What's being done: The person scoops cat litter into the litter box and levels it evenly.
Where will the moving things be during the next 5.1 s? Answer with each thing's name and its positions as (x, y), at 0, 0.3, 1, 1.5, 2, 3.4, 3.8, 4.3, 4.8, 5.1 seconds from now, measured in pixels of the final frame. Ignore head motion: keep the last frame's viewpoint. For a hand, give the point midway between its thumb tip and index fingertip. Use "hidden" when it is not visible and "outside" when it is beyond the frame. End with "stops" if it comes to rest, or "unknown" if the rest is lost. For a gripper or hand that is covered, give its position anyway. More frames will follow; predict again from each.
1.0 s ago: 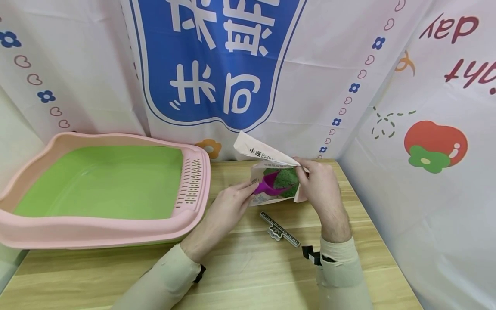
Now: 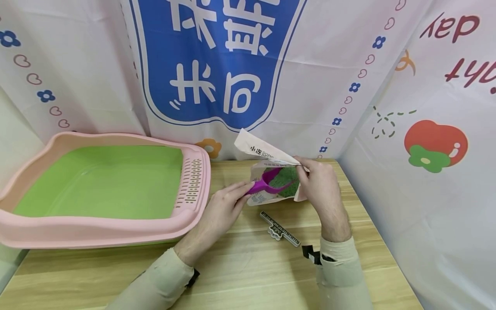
purple plastic scoop: (263, 185) (261, 186) (248, 187) (236, 187) (222, 185) (172, 159) (159, 154) (143, 156) (136, 162) (135, 167)
left hand: (245, 189) (243, 190) (228, 192) (214, 193) (198, 192) (150, 165) (136, 160) (118, 160) (113, 164) (113, 168)

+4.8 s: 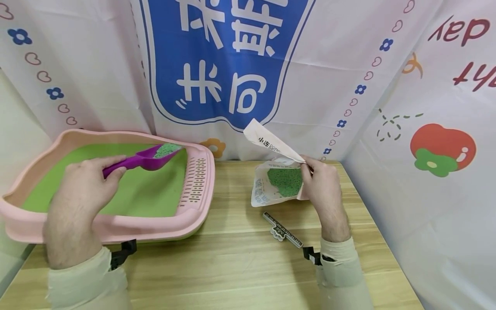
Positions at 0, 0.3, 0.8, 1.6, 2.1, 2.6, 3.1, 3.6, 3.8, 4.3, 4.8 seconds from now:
purple plastic scoop: (142, 160) (141, 165) (141, 171) (140, 177) (140, 176) (140, 178) (141, 178) (144, 176) (144, 175) (151, 165) (169, 157)
left hand: (120, 162) (119, 166) (117, 172) (118, 176) (118, 176) (121, 177) (122, 176) (122, 175) (123, 175) (130, 168) (146, 162)

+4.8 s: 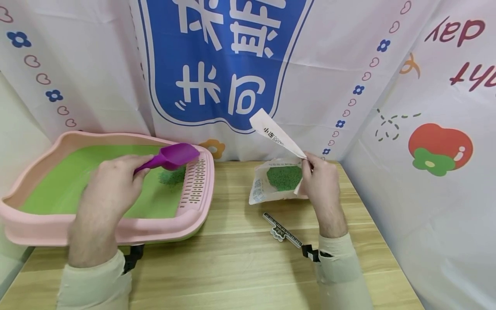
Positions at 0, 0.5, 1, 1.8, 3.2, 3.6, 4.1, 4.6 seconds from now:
purple plastic scoop: (168, 158) (187, 160) (209, 169) (236, 182) (254, 187) (255, 188) (258, 188) (261, 186)
left hand: (146, 163) (164, 165) (186, 172) (214, 183) (240, 189) (241, 190) (243, 190) (246, 189)
right hand: (296, 156) (291, 154) (290, 154) (289, 155) (287, 156) stops

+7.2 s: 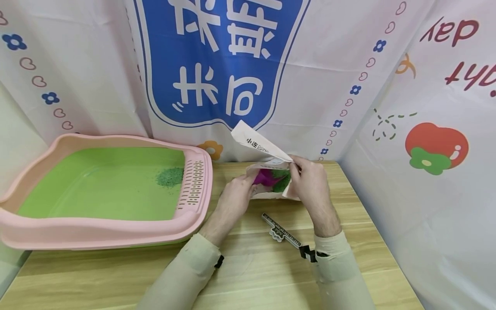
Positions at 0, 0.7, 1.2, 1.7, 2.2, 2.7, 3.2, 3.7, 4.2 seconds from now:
purple plastic scoop: (262, 179) (263, 180) (268, 183) (267, 182) (257, 181) (247, 181) (242, 180) (234, 176) (223, 169)
left hand: (251, 181) (250, 184) (249, 185) (246, 185) (236, 182) (225, 183) (218, 179) (208, 176) (197, 170)

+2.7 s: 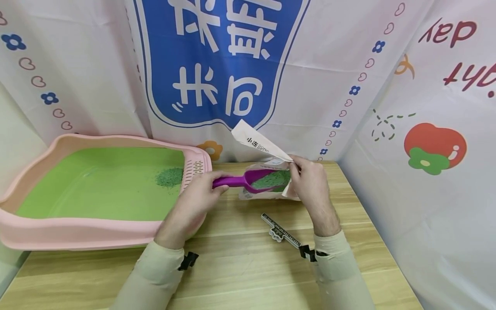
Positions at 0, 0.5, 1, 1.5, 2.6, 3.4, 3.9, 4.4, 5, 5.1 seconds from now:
purple plastic scoop: (246, 181) (241, 180) (234, 176) (223, 169) (188, 152) (157, 151) (142, 155) (131, 159) (131, 168) (130, 171)
left hand: (225, 183) (218, 180) (208, 176) (197, 171) (160, 157) (132, 158) (117, 160) (105, 164) (103, 173) (103, 175)

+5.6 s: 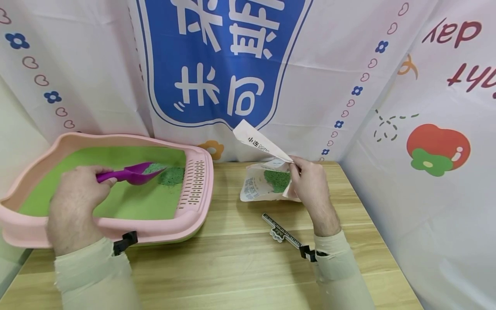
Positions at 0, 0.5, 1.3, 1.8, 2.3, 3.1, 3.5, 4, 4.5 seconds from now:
purple plastic scoop: (130, 174) (130, 175) (131, 177) (132, 176) (134, 174) (142, 166) (151, 163) (168, 158) (188, 160)
left hand: (106, 178) (107, 177) (109, 178) (110, 175) (114, 173) (120, 169) (130, 167) (148, 163) (168, 165)

